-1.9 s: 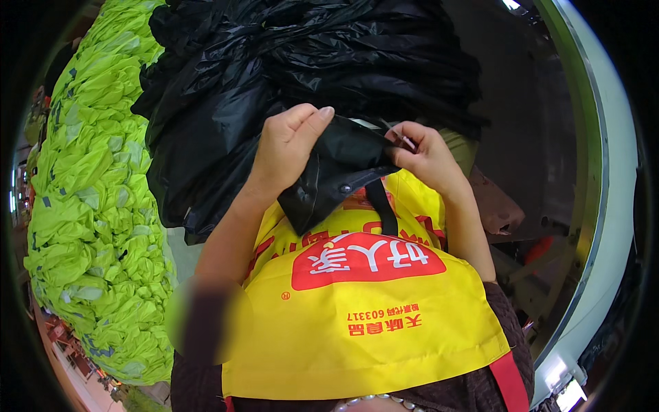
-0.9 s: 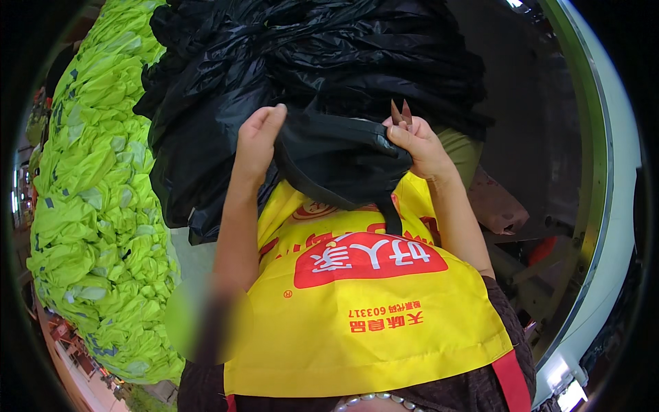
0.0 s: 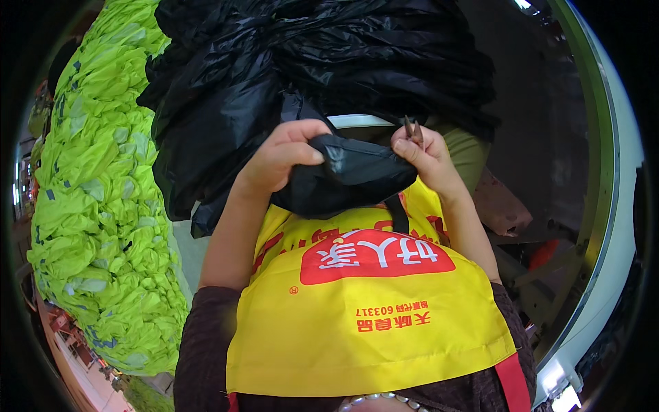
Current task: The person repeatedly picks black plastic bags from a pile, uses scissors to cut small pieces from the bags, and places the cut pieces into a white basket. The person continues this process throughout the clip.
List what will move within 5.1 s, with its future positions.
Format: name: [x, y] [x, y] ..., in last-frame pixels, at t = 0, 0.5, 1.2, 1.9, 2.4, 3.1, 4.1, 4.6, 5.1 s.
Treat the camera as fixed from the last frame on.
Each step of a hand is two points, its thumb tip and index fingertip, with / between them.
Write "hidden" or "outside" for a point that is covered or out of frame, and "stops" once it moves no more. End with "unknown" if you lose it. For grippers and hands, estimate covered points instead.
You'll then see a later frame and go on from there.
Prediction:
small thread scissors: [414, 132] [399, 159] [464, 112] [493, 126] [513, 100] [419, 159] [369, 203] [383, 179] [453, 129]
black waterproof fabric piece: [342, 172] [335, 181] [337, 177] [236, 165] [208, 174] [208, 174] [208, 174] hidden hidden
black waterproof fabric piece: hidden hidden hidden [441, 107] [432, 99] [354, 135] [325, 159] [342, 145] [369, 161]
left hand: [319, 153]/[333, 149] [336, 168]/[352, 157] [324, 181]/[328, 170] [225, 212]/[227, 212] [243, 121]/[236, 106] [324, 137]/[315, 144] [258, 183]/[264, 184] [344, 190]/[356, 154] [320, 176]/[326, 172]
right hand: [394, 146]/[393, 150] [375, 160]/[375, 139] [446, 116]/[440, 118] [485, 125]/[490, 120] [490, 107]/[494, 116] [402, 165]/[403, 153] [377, 208]/[375, 197] [385, 179]/[382, 169] [431, 147]/[425, 132]

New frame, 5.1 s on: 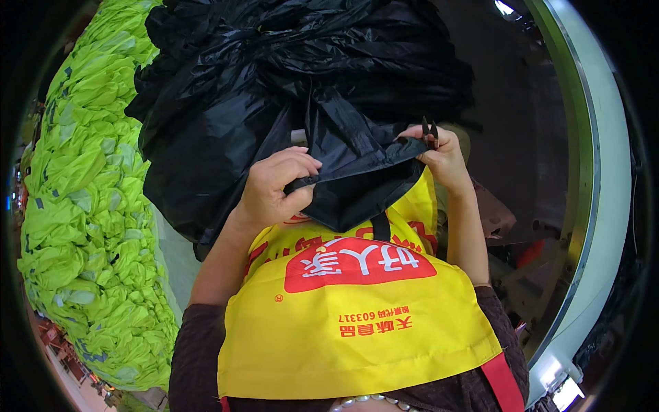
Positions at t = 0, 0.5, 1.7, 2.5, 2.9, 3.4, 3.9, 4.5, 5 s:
small thread scissors: [430, 135] [429, 141] [434, 125] [425, 103] [453, 79] [447, 105] [465, 120] [472, 139] [426, 114]
black waterproof fabric piece: [350, 170] [356, 180] [359, 188] [142, 193] [213, 195] [209, 192] [209, 192] hidden hidden
black waterproof fabric piece: hidden hidden hidden hidden [414, 96] [395, 93] [376, 153] [372, 163] [374, 147]
left hand: [302, 185]/[308, 181] [322, 140]/[338, 144] [350, 163]/[361, 167] [77, 234]/[79, 213] [192, 235]/[199, 233] [135, 180]/[129, 173] [339, 143]/[353, 142] [311, 159]/[308, 153] [385, 167]/[382, 140]
right hand: [410, 153]/[403, 139] [413, 154]/[407, 154] [409, 137]/[406, 138] [414, 105]/[412, 107] [451, 81]/[455, 73] [439, 105]/[445, 107] [445, 126]/[436, 121] [451, 149]/[447, 129] [401, 126]/[400, 100]

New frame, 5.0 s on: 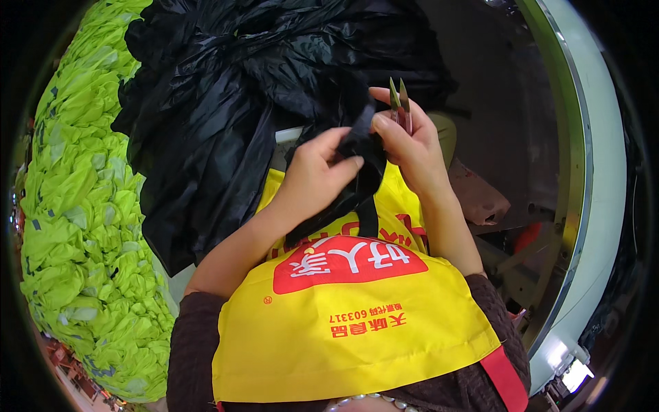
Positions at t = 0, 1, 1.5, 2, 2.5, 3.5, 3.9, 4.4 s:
small thread scissors: [401, 106] [428, 126] [411, 146] [407, 127] [406, 130] [412, 116] [410, 104] [463, 77]
black waterproof fabric piece: [350, 144] [343, 152] [328, 136] [328, 168] [341, 175] [337, 178] [129, 173] [166, 182]
left hand: [362, 163]/[359, 135] [283, 177]/[281, 135] [284, 89]/[287, 87] [273, 173]/[281, 168] [351, 154]/[358, 153] [339, 159]/[339, 153] [71, 238]/[73, 223] [104, 240]/[91, 244]
right hand: [375, 121]/[374, 94] [405, 140]/[408, 135] [396, 160]/[397, 153] [397, 137]/[391, 142] [391, 137]/[388, 139] [393, 125]/[393, 130] [400, 105]/[403, 103] [445, 77]/[447, 80]

